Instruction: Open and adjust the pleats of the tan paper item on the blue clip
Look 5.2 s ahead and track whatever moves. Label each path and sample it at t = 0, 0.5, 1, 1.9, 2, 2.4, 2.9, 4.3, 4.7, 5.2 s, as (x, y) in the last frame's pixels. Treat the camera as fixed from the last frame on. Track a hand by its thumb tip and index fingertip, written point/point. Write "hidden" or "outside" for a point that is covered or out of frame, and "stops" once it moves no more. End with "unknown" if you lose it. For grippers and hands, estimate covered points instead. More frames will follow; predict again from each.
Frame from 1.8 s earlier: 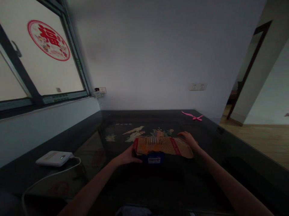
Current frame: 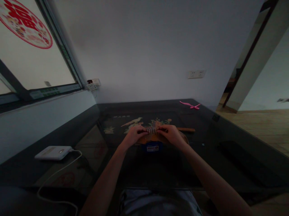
left hand: (148, 133)/(148, 133) (148, 132)/(147, 133) (148, 132)/(147, 133) (117, 136)/(118, 136) (118, 136)/(119, 137) (119, 137)/(121, 137) (119, 139)/(121, 136) (119, 136)/(120, 136) (119, 137)/(121, 136) (135, 129)/(137, 128)
right hand: (158, 131)/(157, 132) (158, 129)/(156, 131) (152, 136)/(152, 138) (152, 135)/(152, 138) (153, 135)/(152, 138) (143, 146)/(142, 148) (119, 148)/(119, 148) (125, 140)/(124, 141) (124, 146)/(121, 144) (153, 141)/(151, 138)

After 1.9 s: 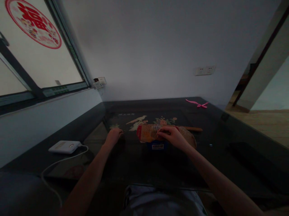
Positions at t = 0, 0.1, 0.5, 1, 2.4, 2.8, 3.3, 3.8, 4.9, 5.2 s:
left hand: (123, 133)/(124, 134) (124, 134)/(125, 134) (124, 135)/(126, 135) (125, 136)/(126, 133) (124, 134)/(126, 134) (124, 134)/(126, 133) (140, 127)/(142, 126) (157, 132)/(158, 132) (150, 124)/(150, 126) (127, 127)/(128, 126)
right hand: (158, 134)/(158, 136) (158, 134)/(158, 136) (148, 144)/(147, 146) (124, 145)/(124, 145) (131, 137)/(129, 138) (130, 143)/(126, 141) (159, 139)/(156, 137) (159, 131)/(158, 131) (158, 127)/(157, 128) (141, 152)/(138, 152)

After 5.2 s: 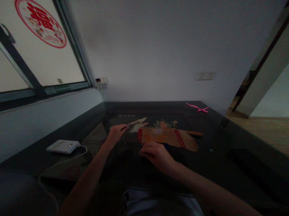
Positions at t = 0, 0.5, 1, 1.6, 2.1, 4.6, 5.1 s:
tan cardboard sheet with red stripes: (168, 137) (168, 137) (168, 137) (168, 137) (168, 137) hidden (124, 118)
small blue box with label: (166, 146) (166, 146) (166, 146) (166, 146) (166, 146) hidden (126, 128)
hammer with wooden handle: (185, 132) (185, 132) (185, 132) (185, 132) (185, 132) (154, 131) (142, 126)
left hand: (127, 128)/(129, 128) (123, 137)/(126, 137) (124, 137)/(127, 137) (123, 136)/(127, 134) (124, 132)/(127, 130) unknown
right hand: (141, 154)/(139, 155) (129, 140)/(127, 141) (124, 139)/(125, 134) (131, 138)/(128, 138) (142, 175)/(131, 170) (159, 136)/(158, 135) (144, 130)/(144, 128)

